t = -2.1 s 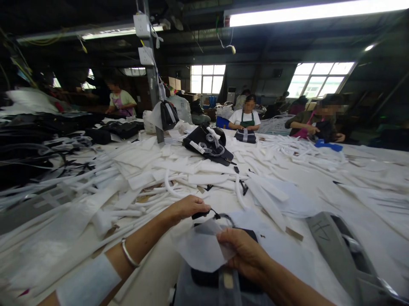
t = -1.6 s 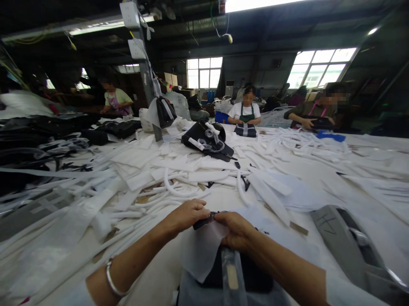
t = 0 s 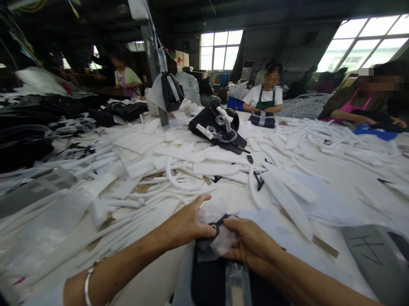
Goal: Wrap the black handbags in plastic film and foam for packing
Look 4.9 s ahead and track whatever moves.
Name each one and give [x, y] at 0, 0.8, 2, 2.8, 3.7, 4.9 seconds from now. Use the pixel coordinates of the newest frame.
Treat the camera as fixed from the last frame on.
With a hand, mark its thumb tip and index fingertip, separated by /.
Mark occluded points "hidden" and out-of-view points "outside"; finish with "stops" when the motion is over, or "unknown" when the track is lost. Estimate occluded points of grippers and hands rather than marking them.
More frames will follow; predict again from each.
black handbag: [233, 282] [230, 268] [231, 257] [230, 254] [228, 254] hidden
translucent plastic film sheet: [214, 228] [206, 225] [202, 208] [203, 210] [206, 218] hidden
left hand: [214, 233]/[210, 196] [202, 239]/[207, 199] [195, 215]/[193, 215] [195, 216]/[195, 210] [190, 215]/[185, 222] [213, 223]/[211, 213]
right hand: [224, 220]/[219, 223] [218, 223]/[220, 212] [212, 224]/[209, 215] [213, 226]/[214, 216] [228, 223]/[218, 225] unknown

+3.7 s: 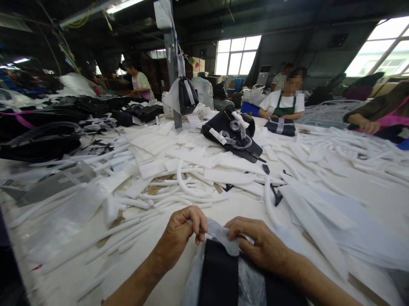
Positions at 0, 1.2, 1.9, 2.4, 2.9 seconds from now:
black handbag: [243, 282] hidden hidden hidden [225, 255]
translucent plastic film sheet: [219, 233] hidden hidden [220, 239] [214, 246]
left hand: [201, 227]/[195, 235] [224, 239]/[222, 226] [226, 235]/[223, 227] [213, 230]/[218, 229] [221, 230]/[218, 232]

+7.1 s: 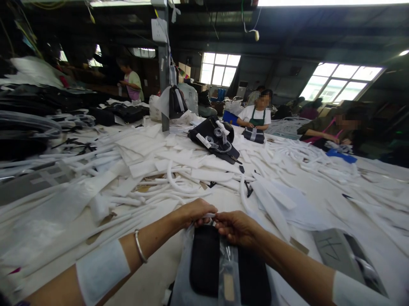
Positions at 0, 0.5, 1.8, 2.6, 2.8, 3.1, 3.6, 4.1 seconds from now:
black handbag: [225, 274] [224, 270] [223, 268] [216, 263] [211, 262] [222, 256] [212, 249] [210, 240]
translucent plastic film sheet: [206, 221] [208, 220] [211, 217] [206, 215] [204, 215] [210, 210] [199, 213] [202, 212]
left hand: [215, 216]/[211, 219] [216, 213]/[211, 212] [210, 213]/[213, 198] [214, 207]/[209, 212] [214, 206]/[210, 211] [213, 208]/[208, 211] [215, 204]/[207, 213] [209, 206]/[204, 216]
right hand: [216, 216]/[215, 221] [217, 223]/[219, 220] [217, 210]/[210, 212] [209, 217]/[206, 209] [210, 224]/[208, 208] [215, 214]/[211, 205] [211, 211]/[208, 207] [210, 215]/[211, 214]

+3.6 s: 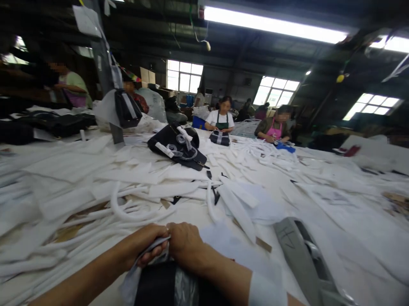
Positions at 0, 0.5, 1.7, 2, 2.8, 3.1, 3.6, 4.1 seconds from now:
black handbag: [179, 287] [177, 277] outside outside [151, 302] stops
translucent plastic film sheet: [152, 251] [156, 247] [152, 280] outside hidden hidden hidden hidden
brown cardboard hang tag: [67, 233] [67, 233] [67, 233] [67, 233] [67, 233] [67, 233] [51, 226] [60, 232]
left hand: [172, 232]/[162, 248] [166, 235]/[159, 252] [154, 283]/[152, 301] outside unknown
right hand: [170, 240]/[167, 235] [167, 248]/[170, 245] [172, 251]/[159, 247] [184, 255]/[161, 259] [138, 251]/[137, 243] [134, 255]/[136, 238] [137, 252]/[136, 244] [60, 267]/[94, 224]

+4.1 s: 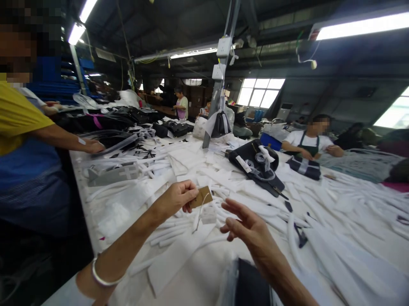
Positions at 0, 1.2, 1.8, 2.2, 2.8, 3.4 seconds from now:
brown cardboard hang tag: [202, 196] [248, 253] hidden hidden [321, 274] hidden
left hand: [200, 191]/[195, 197] [237, 235]/[234, 242] [261, 257]/[264, 260] [266, 262]/[262, 259] [256, 261]/[263, 261] [256, 260]/[264, 266]
right hand: [227, 217]/[225, 202] [272, 227]/[269, 229] [264, 251]/[265, 265] [277, 266]/[278, 278] [284, 279]/[271, 276] [281, 274]/[268, 274]

